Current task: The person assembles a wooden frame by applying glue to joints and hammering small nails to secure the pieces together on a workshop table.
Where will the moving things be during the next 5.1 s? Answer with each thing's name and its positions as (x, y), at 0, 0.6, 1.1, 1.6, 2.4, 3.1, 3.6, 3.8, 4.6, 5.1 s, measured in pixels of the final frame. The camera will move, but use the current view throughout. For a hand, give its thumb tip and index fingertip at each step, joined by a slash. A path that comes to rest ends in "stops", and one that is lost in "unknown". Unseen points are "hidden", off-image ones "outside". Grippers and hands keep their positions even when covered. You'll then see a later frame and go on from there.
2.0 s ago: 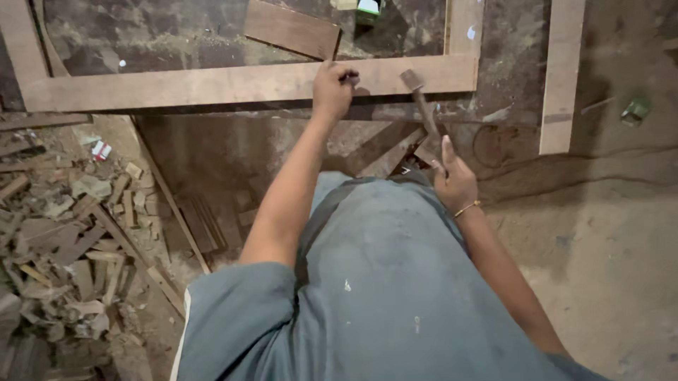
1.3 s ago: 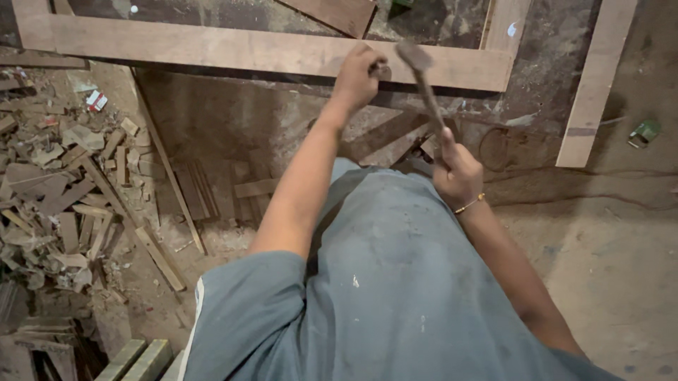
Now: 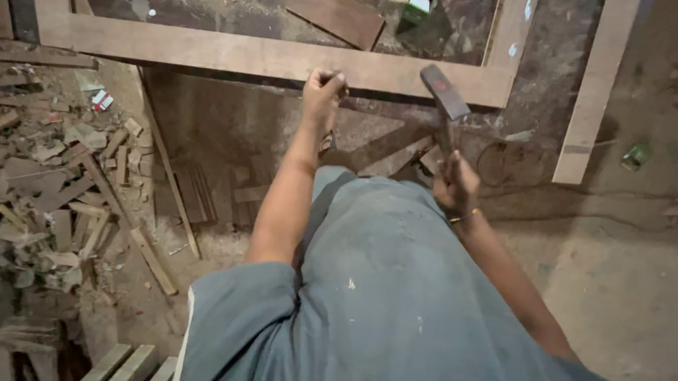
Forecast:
hammer with wooden handle: (448, 122) (406, 112) (395, 90) (407, 102) (393, 104) (349, 83) (383, 98) (346, 99) (404, 125) (424, 128)
small green cardboard box: (413, 8) (413, 8) (413, 8) (413, 8) (413, 8) (413, 8) (413, 8) (413, 8) (413, 8) outside
bunch of small nails: (333, 80) (346, 79) (360, 75) (328, 121) (308, 103) (311, 67) hidden hidden hidden hidden
left hand: (341, 73)/(335, 75) (348, 79)/(350, 74) (357, 71)/(358, 70) (330, 121)/(330, 113) (309, 97)/(306, 92) (311, 68)/(311, 62) (294, 77)/(284, 41) (301, 75)/(284, 42) outside (432, 1)/(430, 1)
right hand: (438, 167)/(454, 146) (427, 160)/(431, 128) (428, 150)/(418, 114) (419, 149)/(420, 125) (421, 153)/(408, 120) (394, 138)/(372, 104) (390, 141)/(385, 122) (385, 142)/(370, 116) (417, 161)/(427, 151) (426, 155)/(431, 155)

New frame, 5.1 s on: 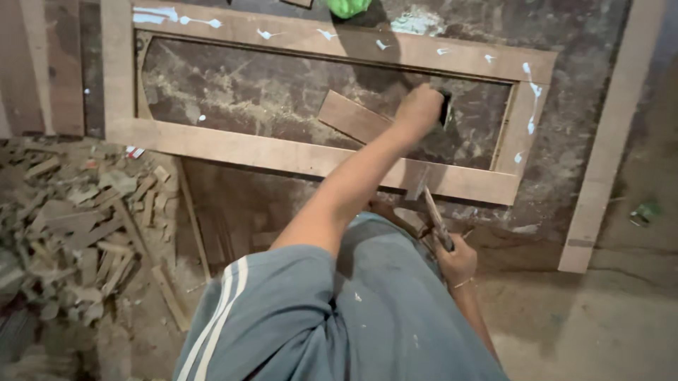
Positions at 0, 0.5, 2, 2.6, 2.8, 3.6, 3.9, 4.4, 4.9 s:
hammer with wooden handle: (433, 212) (390, 193) (359, 213) (330, 212) (315, 204) (316, 198) (317, 194) (329, 209) (321, 180)
small green cardboard box: (442, 108) (279, 78) (244, 88) stops
bunch of small nails: hidden hidden (274, 141) (298, 163) (295, 166) (283, 139) (283, 139) (257, 139) (241, 147)
left hand: (435, 109)/(434, 109) (270, 79)/(269, 77) (273, 135)/(273, 127) (300, 165)/(300, 160) (297, 168)/(294, 165) (283, 135)/(284, 129) (275, 129)/(281, 131) (257, 131)/(264, 128) (248, 146)/(246, 142)
right hand: (435, 238)/(441, 235) (391, 233)/(404, 219) (350, 255)/(360, 236) (330, 256)/(335, 237) (322, 249)/(323, 230) (323, 245)/(323, 228) (325, 240)/(323, 223) (328, 239)/(325, 224) (326, 229)/(326, 207)

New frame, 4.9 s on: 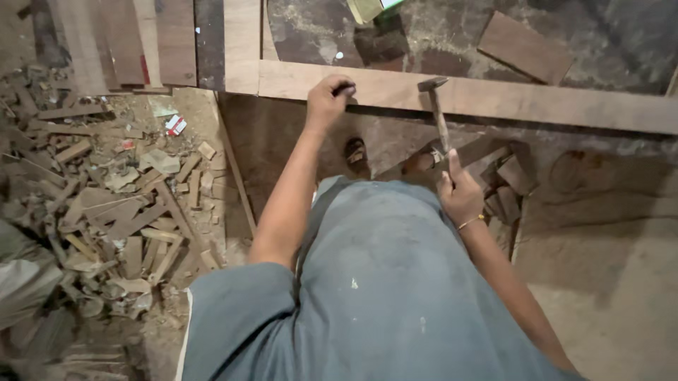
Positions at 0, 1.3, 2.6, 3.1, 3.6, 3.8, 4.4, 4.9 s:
hammer with wooden handle: (441, 121) (391, 112) (352, 111) (353, 106) (363, 102) (341, 92) (376, 80) (351, 96)
bunch of small nails: (342, 90) (318, 123) (316, 102) (312, 129) (291, 128) (290, 115) (274, 68) (307, 94)
left hand: (351, 89)/(349, 84) (308, 112)/(315, 112) (319, 101)/(316, 101) (309, 126)/(308, 117) (290, 120)/(293, 116) (297, 110)/(289, 105) (276, 63)/(276, 59) (312, 96)/(300, 85)
right hand: (444, 174)/(451, 149) (419, 162)/(414, 137) (397, 149)/(377, 123) (403, 151)/(379, 123) (390, 144)/(388, 125) (393, 142)/(375, 113) (405, 127)/(401, 99) (395, 131)/(375, 108)

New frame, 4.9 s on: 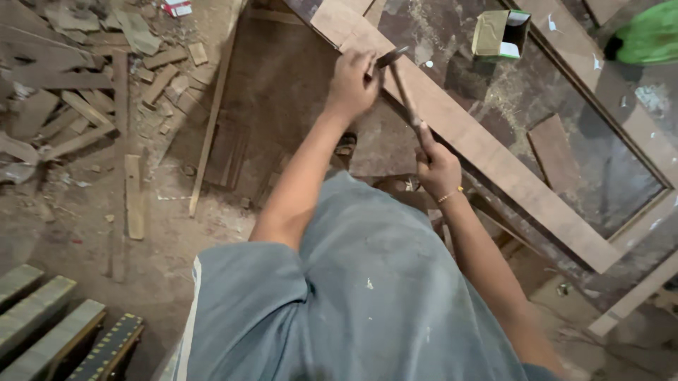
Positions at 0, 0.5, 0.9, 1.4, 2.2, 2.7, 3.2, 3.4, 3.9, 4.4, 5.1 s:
hammer with wooden handle: (407, 98) (403, 97) (400, 93) (407, 99) (426, 90) (441, 108) (418, 102) (429, 119) (419, 85) (421, 85) (445, 88)
bunch of small nails: (372, 68) (374, 68) (370, 70) (375, 63) (370, 17) (370, 11) (371, 11) (380, 38) (384, 47) (384, 51) hidden
left hand: (374, 73)/(372, 56) (368, 73)/(375, 56) (373, 80)/(375, 58) (371, 72)/(385, 58) (372, 16)/outside (369, 13)/(376, 3) (381, 13)/(375, 13) (380, 39)/(386, 32) (383, 55)/(387, 47) (385, 57)/(386, 52) (383, 43)/(394, 22)
right hand: (420, 153)/(422, 124) (418, 153)/(417, 126) (424, 154)/(418, 124) (422, 163)/(423, 130) (435, 156)/(440, 130) (438, 157)/(446, 135) (427, 168)/(431, 138) (431, 172)/(440, 142) (429, 149)/(433, 115) (430, 149)/(435, 114) (441, 154)/(459, 126)

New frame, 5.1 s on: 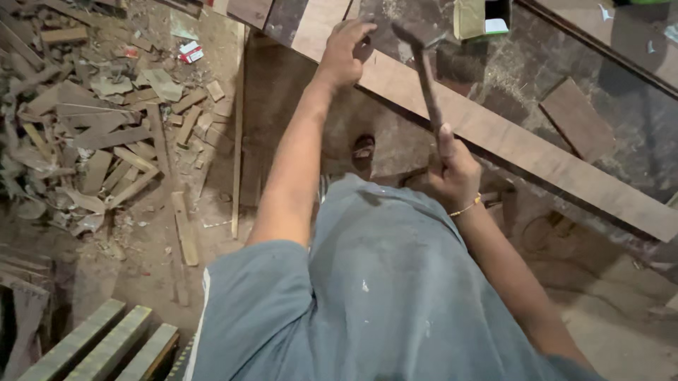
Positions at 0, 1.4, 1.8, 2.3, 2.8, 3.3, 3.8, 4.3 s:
hammer with wooden handle: (428, 87) (408, 84) (413, 79) (406, 84) (426, 78) (403, 91) (422, 79) (417, 97)
right hand: (437, 151)/(447, 123) (430, 151)/(425, 111) (431, 147)/(435, 106) (428, 151)/(422, 113) (432, 152)/(438, 111) (419, 154)/(418, 118) (418, 150)/(425, 127) (428, 158)/(432, 127)

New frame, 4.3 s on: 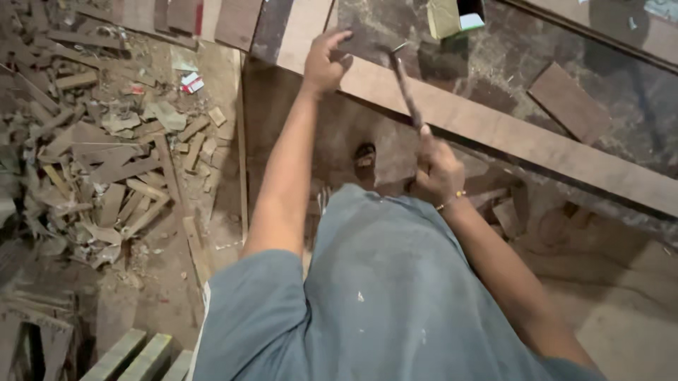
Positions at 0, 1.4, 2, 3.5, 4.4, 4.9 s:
hammer with wooden handle: (407, 93) (492, 272) (463, 255) (469, 168) (470, 154) (465, 156)
small green cardboard box: (456, 18) outside (585, 95) stops
bunch of small nails: hidden hidden hidden (430, 105) (407, 102) (394, 104)
left hand: (350, 52)/(350, 28) outside outside (432, 109)/(432, 105) (412, 103)/(416, 89) (401, 104)/(399, 93)
right hand: (425, 152)/(424, 121) (465, 286)/(484, 281) (435, 268)/(454, 264) (462, 218)/(481, 195) (465, 211)/(485, 183) (456, 207)/(473, 181)

